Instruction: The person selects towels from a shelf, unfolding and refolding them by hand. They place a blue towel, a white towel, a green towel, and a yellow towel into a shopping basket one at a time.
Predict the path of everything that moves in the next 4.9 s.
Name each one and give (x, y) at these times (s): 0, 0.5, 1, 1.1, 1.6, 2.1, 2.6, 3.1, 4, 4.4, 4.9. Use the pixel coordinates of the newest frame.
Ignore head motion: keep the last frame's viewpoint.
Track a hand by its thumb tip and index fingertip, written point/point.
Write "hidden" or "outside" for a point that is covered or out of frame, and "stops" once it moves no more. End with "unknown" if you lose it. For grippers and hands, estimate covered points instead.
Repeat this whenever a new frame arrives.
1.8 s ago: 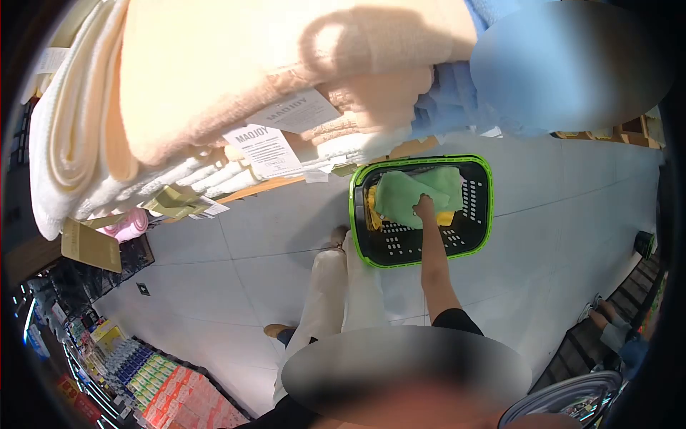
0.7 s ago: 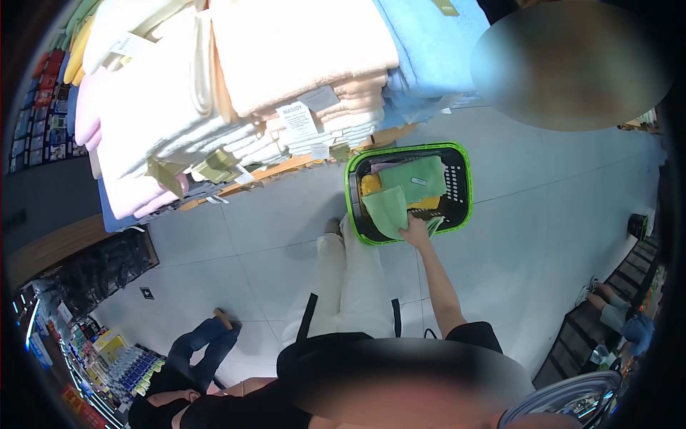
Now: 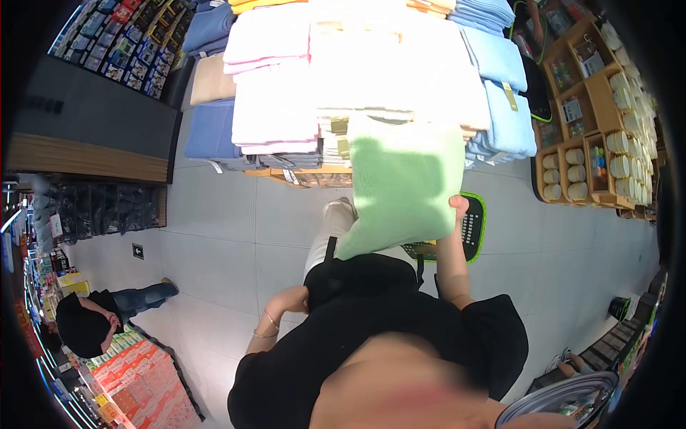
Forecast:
green towel with label: (405, 184) (317, 173) (321, 114) (328, 116) (276, 137) (280, 157) (324, 122) (336, 123) (277, 126) (273, 148) (287, 141)
left hand: (306, 307)/(302, 303) (288, 193)/(293, 159) (280, 166)/(283, 122) (287, 181)/(292, 137) (242, 162)/(239, 136) (252, 172)/(245, 152) (282, 132)/(313, 127) (290, 157)/(312, 147) (239, 154)/(231, 125) (240, 169)/(235, 122) (245, 163)/(248, 115)
right hand: (447, 198)/(426, 171) (383, 127)/(373, 99) (365, 151)/(369, 110) (367, 140)/(372, 103) (321, 139)/(327, 104) (319, 159)/(326, 137) (368, 45)/(379, 33) (396, 78)/(390, 69) (343, 142)/(354, 117) (321, 169)/(336, 112) (342, 141)/(351, 101)

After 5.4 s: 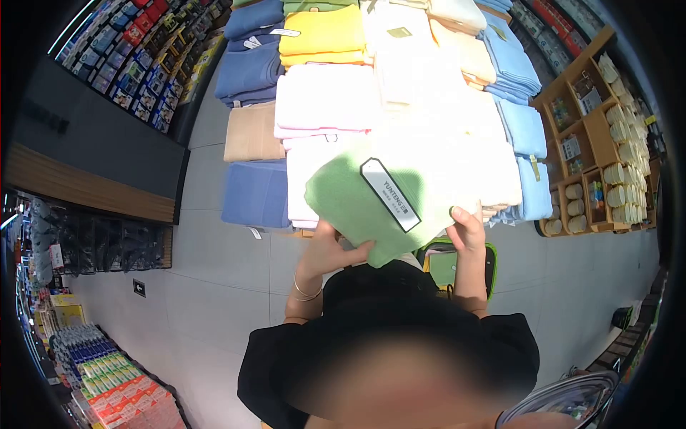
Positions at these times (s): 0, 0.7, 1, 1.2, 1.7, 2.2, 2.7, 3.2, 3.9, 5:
green towel with label: (388, 198) (351, 71) outside outside stops
left hand: (366, 247)/(356, 208) (301, 76)/(306, 57) outside outside outside outside outside outside outside outside
right hand: (457, 209)/(453, 177) (455, 143)/(439, 128) (452, 162)/(442, 151) (450, 163)/(442, 148) (450, 163)/(442, 151) (451, 160)/(443, 149) (450, 161)/(442, 152) (452, 163)/(444, 155) (455, 166)/(446, 158) (453, 156)/(447, 144)

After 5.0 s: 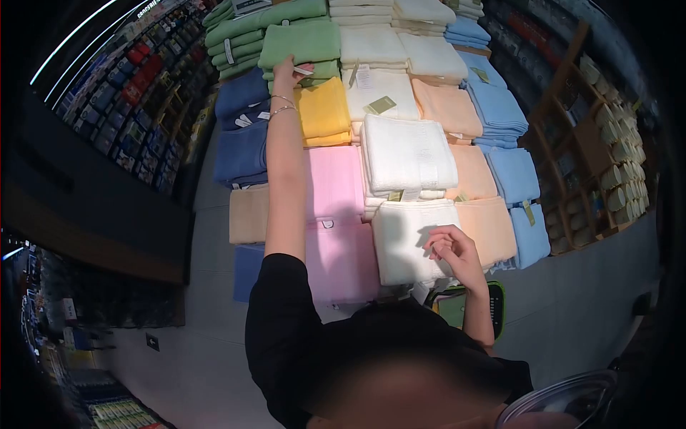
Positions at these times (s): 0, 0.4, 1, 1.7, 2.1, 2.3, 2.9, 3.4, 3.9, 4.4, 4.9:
green towel with label: (451, 310) (451, 310) (451, 310) (451, 310) (451, 310) (451, 310) (451, 310) (465, 308) (478, 309) (495, 370) (468, 381)
left hand: (294, 55)/(292, 58) (288, 105)/(291, 106) (278, 79)/(268, 74) (325, 101)/(315, 87) (340, 281)/(337, 275) (377, 341)/(374, 338) (399, 376)/(382, 372) (402, 379)/(384, 365) (401, 385)/(386, 376) (441, 361)/(435, 347) (424, 367)/(424, 359)
right hand: (438, 248)/(432, 236) (394, 420)/(393, 428) outside (415, 390)/(412, 415) outside outside (450, 347)/(451, 350) (443, 312)/(445, 303) (465, 325)/(466, 321) (507, 372)/(513, 369) (498, 388)/(503, 371)

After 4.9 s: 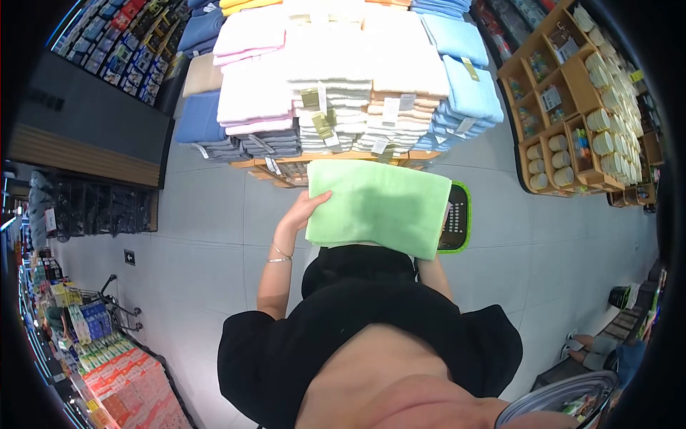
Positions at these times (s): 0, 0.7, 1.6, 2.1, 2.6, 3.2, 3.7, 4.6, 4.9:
green towel with label: (377, 207) (211, 89) (172, 68) (201, 51) (195, 35) (194, 11) (204, 23) outside outside
left hand: (330, 193)/(335, 190) (263, 145)/(250, 120) (180, 82)/(188, 73) (211, 72)/(219, 62) (191, 54)/(206, 43) (185, 36)/(207, 29) (197, 48)/(216, 45) outside outside
right hand: (405, 195)/(410, 169) (235, 83)/(250, 51) (213, 53)/(225, 44) (250, 21)/(256, 26) (230, 46)/(243, 19) (240, 29)/(230, 21) (243, 40)/(236, 35) (280, 32)/(291, 13) (281, 32)/(290, 15)

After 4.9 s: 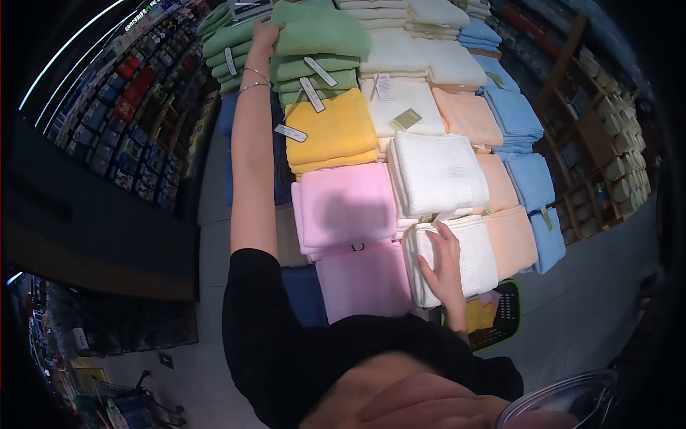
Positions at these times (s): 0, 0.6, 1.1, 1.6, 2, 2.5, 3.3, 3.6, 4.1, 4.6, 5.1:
green towel with label: (319, 31) (312, 40) (315, 44) (317, 88) (317, 88) hidden hidden hidden hidden hidden hidden
yellow towel with label: (479, 314) (479, 314) (479, 314) (479, 314) (479, 314) (479, 314) (479, 314) (479, 314) (457, 326) (485, 349) (527, 427)
left hand: (283, 25)/(273, 22) (273, 32)/(258, 27) (317, 37)/(299, 19) (361, 353)/(384, 333) unknown
right hand: (423, 257)/(433, 233) (423, 258)/(432, 237) (410, 259)/(422, 230) (422, 256)/(423, 245) (399, 344)/(398, 340) (488, 363)/(489, 365) (441, 346)/(448, 341) (438, 341)/(439, 341) (434, 331)/(432, 326) (467, 352)/(469, 351) (463, 419)/(461, 415)

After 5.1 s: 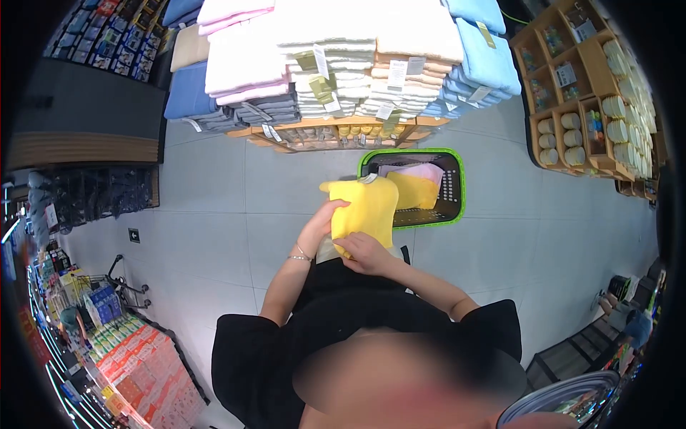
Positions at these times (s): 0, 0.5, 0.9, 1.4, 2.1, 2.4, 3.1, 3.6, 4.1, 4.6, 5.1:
yellow towel with label: (364, 212) (212, 186) (143, 169) (134, 146) (152, 123) (152, 87) (148, 85) (129, 103) (124, 147) (123, 153) (129, 147)
left hand: (347, 202)/(354, 195) (272, 226)/(276, 197) (199, 179)/(203, 169) (148, 153)/(147, 137) (156, 125)/(170, 101) (133, 121)/(153, 96) (164, 95)/(169, 85) (136, 118)/(135, 94) (101, 176)/(98, 162) (118, 193)/(110, 192) (110, 161)/(102, 173)
right hand: (345, 258)/(340, 247) (333, 170)/(323, 158) (242, 142)/(239, 134) (195, 121)/(202, 103) (206, 86)/(209, 82) (198, 71)/(205, 56) (196, 88)/(187, 69) (152, 119)/(134, 101) (163, 80)/(163, 82) (194, 57)/(195, 60) (204, 59)/(205, 47)

